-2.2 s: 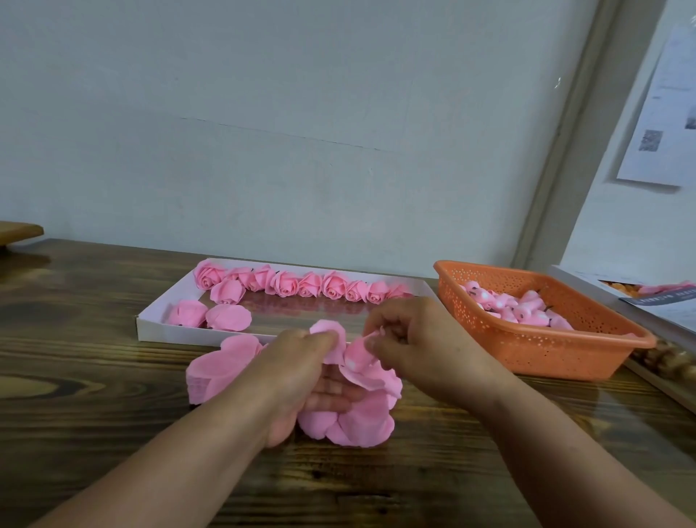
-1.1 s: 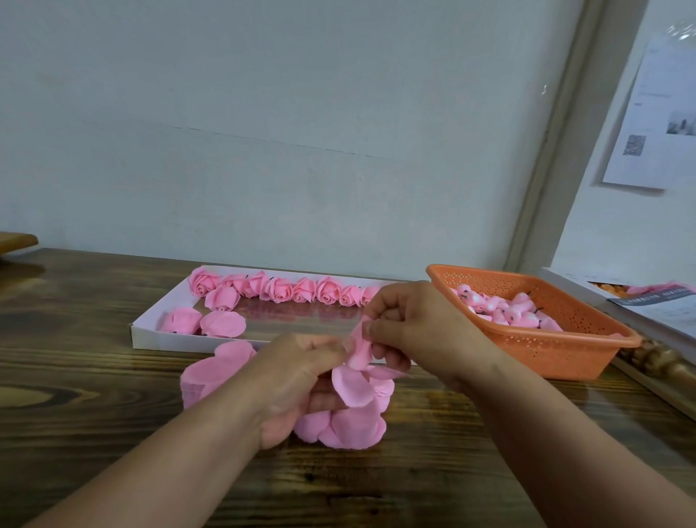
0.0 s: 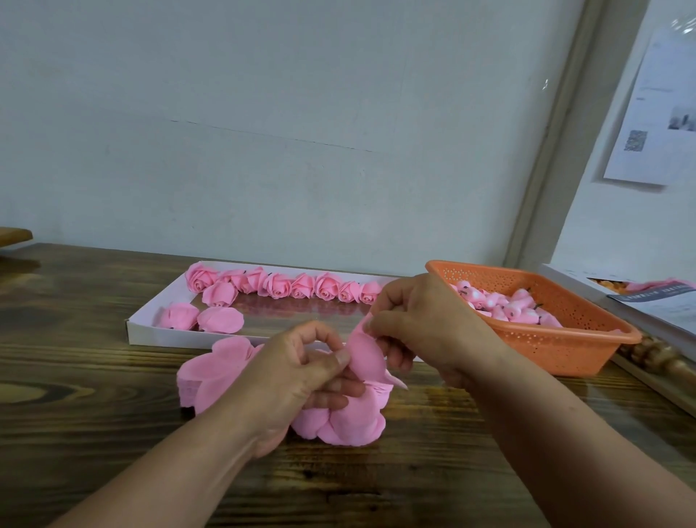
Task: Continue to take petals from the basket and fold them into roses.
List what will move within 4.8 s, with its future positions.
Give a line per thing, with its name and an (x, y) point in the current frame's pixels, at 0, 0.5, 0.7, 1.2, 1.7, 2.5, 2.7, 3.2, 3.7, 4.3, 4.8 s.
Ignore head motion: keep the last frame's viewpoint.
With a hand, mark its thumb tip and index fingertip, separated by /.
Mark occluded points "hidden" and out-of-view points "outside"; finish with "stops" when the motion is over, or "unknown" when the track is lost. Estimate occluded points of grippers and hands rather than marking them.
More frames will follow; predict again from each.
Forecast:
pink rose bud on a short stem: (364, 351) (367, 348) (360, 353) (345, 348) (346, 354) (343, 350) (340, 351) (347, 352) (345, 358) (345, 370) (331, 359)
left hand: (351, 358)/(346, 349) (353, 374)/(358, 352) (349, 362)/(353, 362) (333, 340)/(327, 350) (344, 349)/(362, 337) (341, 340)/(361, 329) (343, 342)/(368, 350) (344, 346)/(369, 340) (355, 348)/(368, 379) (358, 361)/(354, 357) (347, 360)/(354, 355)
right hand: (371, 326)/(375, 335) (371, 328)/(376, 337) (367, 334)/(375, 341) (359, 331)/(365, 340) (353, 336)/(357, 342) (347, 333)/(349, 339) (344, 337)/(348, 342) (350, 342)/(353, 341) (345, 336)/(346, 336) (346, 346)/(352, 351) (341, 343)/(347, 311)

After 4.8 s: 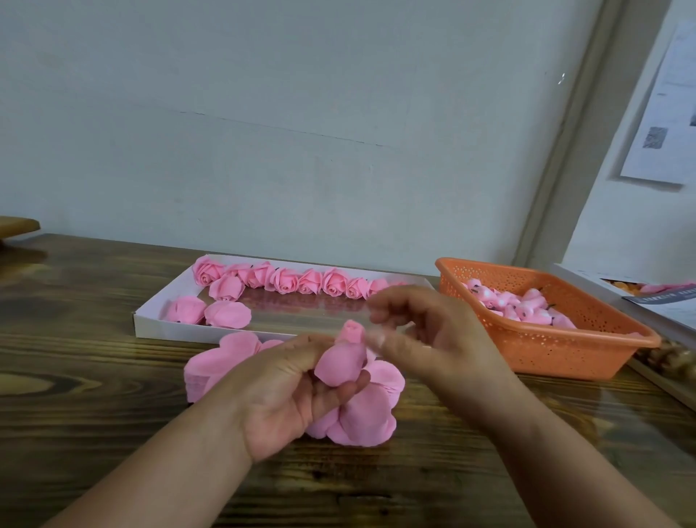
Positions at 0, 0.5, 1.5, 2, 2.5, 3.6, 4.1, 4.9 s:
pink rose bud on a short stem: (343, 357) (353, 361) (355, 354) (359, 368) (365, 383) (347, 324) (349, 338) (382, 360)
left hand: (361, 358)/(366, 353) (363, 367)/(365, 356) (354, 349)/(373, 357) (366, 344)/(390, 369) (367, 351)/(394, 369) (398, 330)/(424, 321) (398, 333)/(407, 357) (429, 382)/(440, 392)
right hand: (354, 341)/(360, 308) (348, 349)/(364, 349) (367, 347)/(343, 306) (373, 353)/(360, 343) (362, 349)/(349, 342) (345, 365)/(344, 355) (347, 377)/(341, 373) (373, 370)/(359, 352)

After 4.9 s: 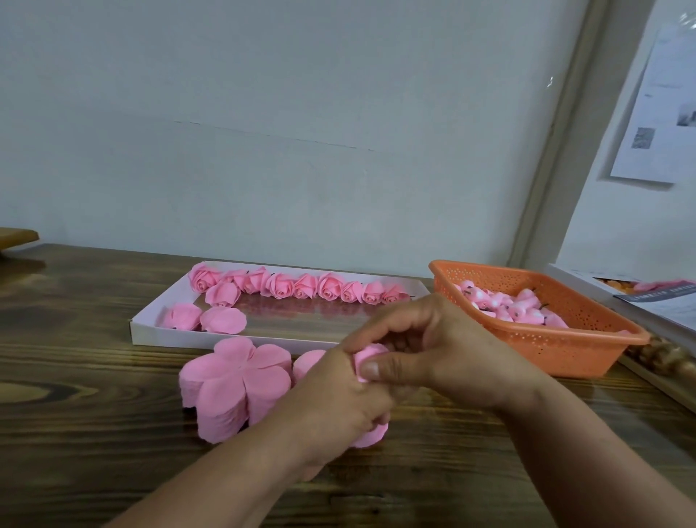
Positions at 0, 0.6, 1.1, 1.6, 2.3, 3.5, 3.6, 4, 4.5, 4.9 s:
pink rose bud on a short stem: (370, 361) (417, 329) (411, 331) (410, 330) (408, 333) (412, 320) (415, 313) (410, 312) (403, 312) (412, 308)
pink five-lobed petal sheet: hidden (342, 378) (342, 378) (342, 378) (342, 378) (339, 352) (336, 331) (334, 350) (350, 309) (369, 326)
left hand: (416, 382)/(425, 391) (333, 351)/(336, 347) (319, 358)/(315, 369) (341, 354)/(349, 358) (340, 353)/(339, 354) (364, 343)/(347, 338) (365, 307)/(347, 314) (357, 287)/(349, 307) (329, 259)/(353, 289) (335, 284)/(368, 310)
right hand: (361, 372)/(347, 354) (421, 311)/(420, 317) (414, 313)/(412, 319) (412, 311)/(410, 317) (410, 313)/(407, 321) (423, 303)/(422, 311) (428, 299)/(424, 305) (424, 298)/(419, 300) (418, 299)/(414, 303) (426, 298)/(423, 300)

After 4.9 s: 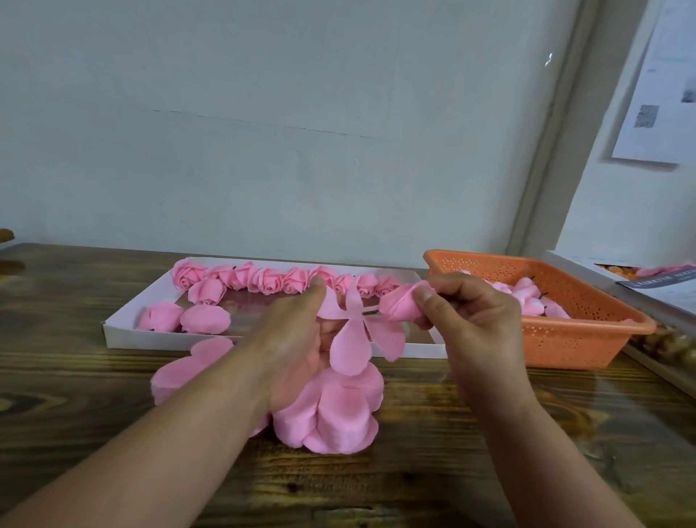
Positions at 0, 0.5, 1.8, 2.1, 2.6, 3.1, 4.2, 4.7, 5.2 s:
pink rose bud on a short stem: (401, 303) (385, 310) (375, 322) (366, 332) (354, 343) (350, 343) (360, 334) (369, 337) (361, 340)
pink five-lobed petal sheet: (358, 322) (350, 332) (342, 345) (346, 346) (343, 350) (341, 347) (345, 360) (352, 364) (344, 350)
left hand: (319, 278)/(356, 305) (347, 304)/(368, 303) (337, 318)/(349, 321) (339, 319)/(357, 327) (340, 316)/(365, 329) (333, 304)/(353, 325) (349, 320)/(365, 339) (367, 345)/(367, 326) (336, 316)/(349, 338)
right hand: (417, 291)/(414, 293) (397, 298)/(396, 302) (385, 310)/(381, 320) (377, 322)/(374, 329) (362, 331)/(364, 341) (361, 330)/(363, 341) (369, 335)/(362, 325) (365, 329)/(380, 332) (364, 330)/(376, 339)

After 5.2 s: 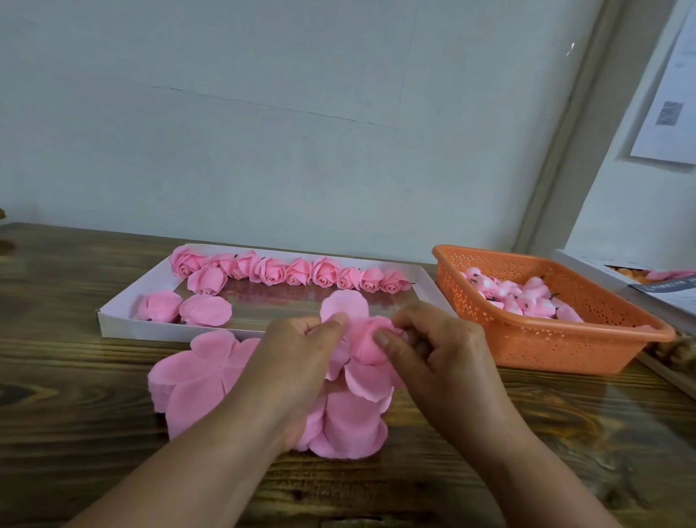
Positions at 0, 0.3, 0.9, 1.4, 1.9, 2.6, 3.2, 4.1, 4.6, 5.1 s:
pink rose bud on a short stem: (372, 341) (362, 353) (378, 343) (381, 353) (379, 350) (371, 342) (385, 332) (385, 336) (377, 344) (375, 343)
pink five-lobed petal sheet: (353, 351) (349, 355) (371, 378) (368, 384) (372, 383) (359, 363) (366, 343) (376, 355) (374, 366) (372, 367)
left hand: (345, 314)/(359, 337) (347, 321)/(354, 330) (374, 321)/(387, 363) (369, 343)/(385, 359) (388, 337)/(393, 343) (342, 325)/(368, 347) (354, 331)/(371, 330) (378, 325)/(403, 319) (375, 329)/(389, 312) (375, 329)/(394, 315)
right hand: (376, 330)/(389, 341) (374, 342)/(377, 349) (379, 338)/(377, 330) (381, 339)/(389, 344) (381, 337)/(389, 349) (379, 331)/(379, 340) (394, 321)/(395, 334) (388, 325)/(391, 344) (379, 329)/(380, 345) (381, 330)/(384, 349)

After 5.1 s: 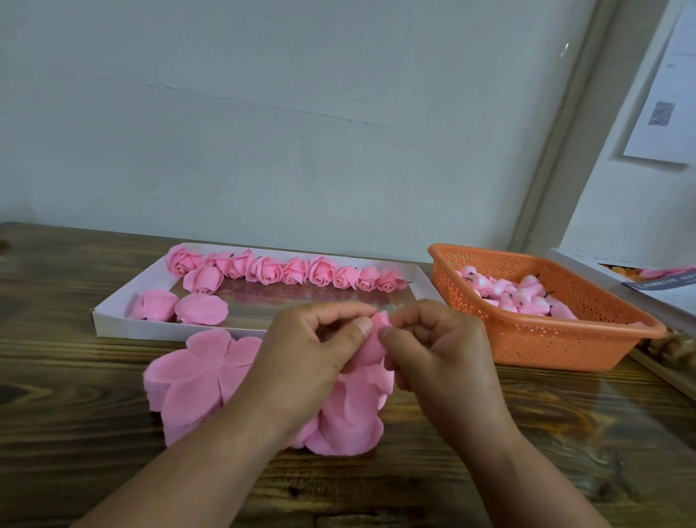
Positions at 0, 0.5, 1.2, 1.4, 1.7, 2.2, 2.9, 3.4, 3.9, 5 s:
pink rose bud on a short stem: (371, 340) (374, 342) (370, 348) (354, 321) (340, 306) (352, 320) (354, 322) (370, 335) (364, 331) (379, 340)
pink five-lobed petal sheet: (368, 364) (374, 369) (382, 379) (370, 351) (342, 352) (365, 339) (357, 357) (376, 356) (370, 360) (386, 363)
left hand: (370, 325)/(390, 311) (366, 332)/(390, 322) (372, 338)/(393, 342) (350, 312)/(365, 313) (329, 297)/(341, 300) (346, 310)/(362, 314) (349, 313)/(361, 320) (364, 322)/(385, 333) (361, 328)/(376, 326) (378, 335)/(394, 333)
right hand: (377, 327)/(380, 345) (376, 323)/(379, 341) (385, 317)/(380, 321) (394, 319)/(402, 331) (328, 418)/(352, 357) (356, 348)/(351, 345) (348, 375)/(334, 368) (368, 345)/(368, 346) (349, 398)/(335, 367) (368, 346)/(380, 342)

